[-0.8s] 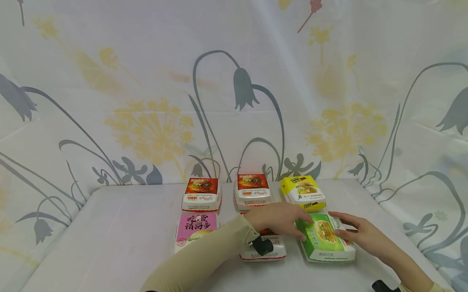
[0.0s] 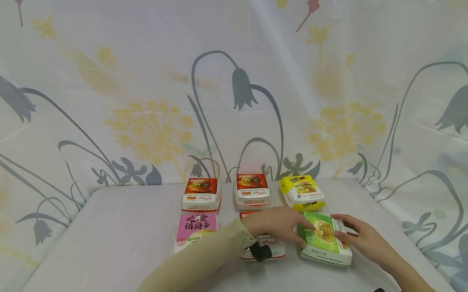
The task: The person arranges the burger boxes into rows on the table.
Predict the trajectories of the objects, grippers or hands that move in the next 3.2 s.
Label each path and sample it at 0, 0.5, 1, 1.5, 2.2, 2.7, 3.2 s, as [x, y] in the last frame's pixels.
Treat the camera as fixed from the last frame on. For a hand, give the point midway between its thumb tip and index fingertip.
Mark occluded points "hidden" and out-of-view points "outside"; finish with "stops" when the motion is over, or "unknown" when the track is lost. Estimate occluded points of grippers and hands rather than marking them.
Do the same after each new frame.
left hand: [312, 238] [316, 236] [320, 235] [317, 230] [316, 229] [314, 222] unknown
right hand: [332, 223] [337, 228] [339, 230] [340, 229] stops

